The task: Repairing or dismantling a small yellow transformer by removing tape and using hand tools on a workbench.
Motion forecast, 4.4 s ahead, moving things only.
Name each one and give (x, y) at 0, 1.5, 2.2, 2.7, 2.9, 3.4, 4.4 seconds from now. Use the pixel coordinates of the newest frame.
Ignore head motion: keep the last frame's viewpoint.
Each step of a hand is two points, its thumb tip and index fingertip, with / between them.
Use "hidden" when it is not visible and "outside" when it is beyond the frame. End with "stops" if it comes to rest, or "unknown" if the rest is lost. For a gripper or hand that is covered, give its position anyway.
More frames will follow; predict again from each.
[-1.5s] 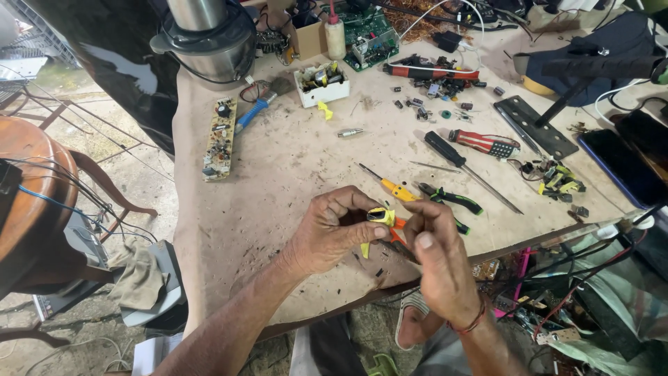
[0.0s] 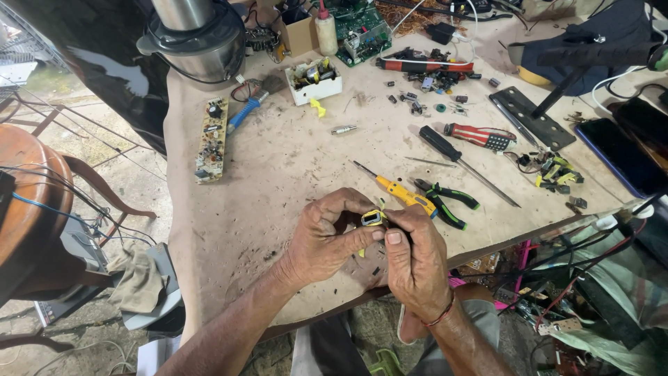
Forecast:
small yellow transformer: (373, 218) (379, 207) (374, 211) (367, 206) (372, 209) (360, 207) (366, 203)
curled yellow tape strip: hidden hidden (391, 205) (387, 205) (396, 197) (389, 203) (402, 189)
left hand: (379, 231)/(376, 215) (386, 227)/(377, 201) (374, 221)/(390, 194) (379, 208)/(382, 184) (376, 212)/(384, 190) (382, 226)/(376, 199) (372, 206)/(374, 186)
right hand: (393, 236)/(387, 214) (395, 210)/(395, 207) (412, 201)/(413, 200) (406, 202)/(408, 197) (417, 190)/(420, 184) (411, 197)/(413, 197) (434, 184)/(436, 182)

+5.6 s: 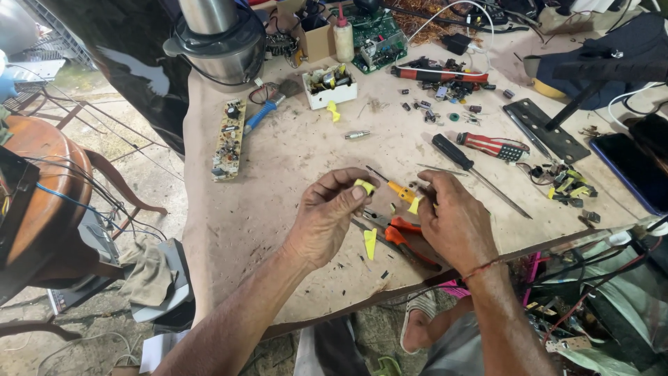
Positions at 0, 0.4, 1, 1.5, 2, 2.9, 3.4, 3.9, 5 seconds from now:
small yellow transformer: (364, 187) (348, 173) (336, 167) (305, 215) (277, 252) (284, 269) (324, 245) (345, 252) (358, 255)
curled yellow tape strip: (414, 206) (413, 195) hidden hidden hidden hidden (360, 215) stops
flat metal cutter blade: (422, 191) (410, 177) (390, 182) (385, 187) hidden hidden (399, 187) stops
left hand: (364, 187)/(367, 170) (342, 172)/(345, 166) (329, 176)/(325, 165) (300, 228)/(298, 200) (272, 261)/(276, 236) (272, 276)/(288, 242) (318, 253)/(323, 223) (351, 262)/(340, 222) (364, 267)/(359, 243)
right hand: (422, 200)/(419, 176) (416, 191)/(412, 170) (409, 186)/(399, 187) (406, 197)/(393, 198) (378, 215)/(393, 189) (371, 220)/(367, 217) (378, 229)/(365, 225) (358, 263)/(354, 246) (391, 252)/(393, 255)

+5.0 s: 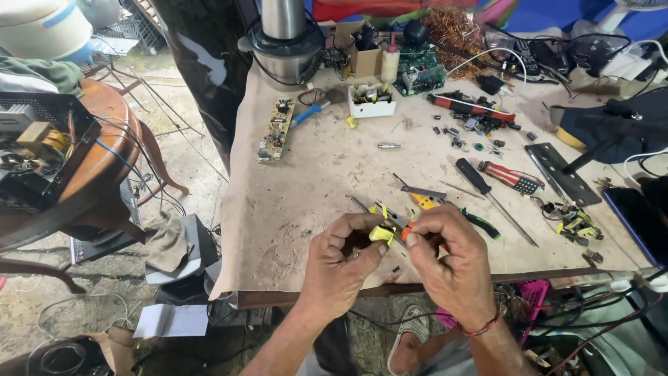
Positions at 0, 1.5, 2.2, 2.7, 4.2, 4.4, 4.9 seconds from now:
small yellow transformer: (382, 234) (324, 227) (351, 234) (364, 239) (346, 237) (344, 234) (346, 247)
left hand: (386, 244)/(384, 224) (324, 236)/(318, 222) (363, 252)/(348, 230) (362, 250)/(353, 233) (345, 247)/(333, 227) (342, 245)/(335, 227) (346, 253)/(336, 238)
right hand: (411, 234)/(412, 238) (372, 213)/(370, 212) (352, 240)/(356, 228) (379, 237)/(374, 230) (401, 226)/(391, 229) (378, 242)/(370, 246) (392, 230)/(386, 231)

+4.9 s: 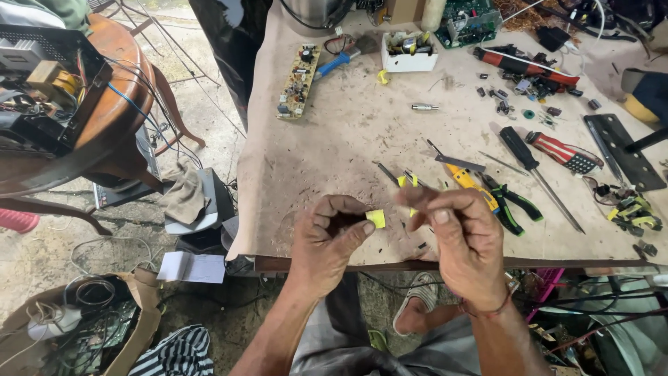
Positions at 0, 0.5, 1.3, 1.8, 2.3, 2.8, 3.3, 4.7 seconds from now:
small yellow transformer: (375, 218) (379, 227) (345, 206) (348, 209) (347, 209) (308, 193) (349, 222) (323, 214)
curled yellow tape strip: (407, 181) (407, 181) (407, 181) (407, 181) (407, 181) (407, 181) (410, 188) (433, 119)
left hand: (374, 225)/(364, 208) (375, 232)/(368, 218) (339, 213)/(341, 195) (346, 214)/(342, 199) (336, 210)/(351, 192) (297, 200)/(302, 180) (381, 219)/(383, 197) (344, 212)/(338, 188)
right hand: (433, 206)/(425, 207) (414, 211)/(408, 202) (462, 175)/(459, 176) (425, 209)/(406, 185) (440, 197)/(424, 181) (436, 210)/(424, 189) (427, 200)/(423, 187) (475, 94)/(481, 74)

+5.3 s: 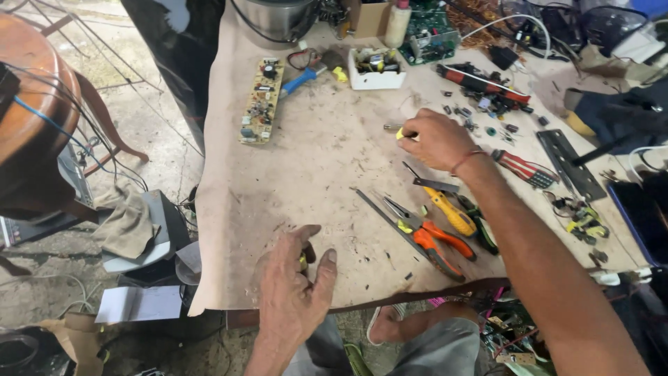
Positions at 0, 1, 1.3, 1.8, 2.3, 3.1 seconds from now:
small yellow transformer: (303, 261) (303, 259) (305, 259) (300, 268) (301, 266) (273, 252)
crumpled yellow tape scrap: (340, 74) (347, 74) (403, 223) (507, 211) (607, 199) (599, 209)
left hand: (331, 254)/(319, 231) (330, 254)/(319, 233) (330, 253)/(321, 237) (329, 258)/(310, 237) (328, 255)/(311, 237) (290, 268)/(272, 230)
right hand: (399, 141)/(405, 140) (343, 78)/(352, 76) (414, 236)/(409, 235) (411, 236)/(410, 238) (586, 206)/(584, 202) (441, 275)/(426, 255)

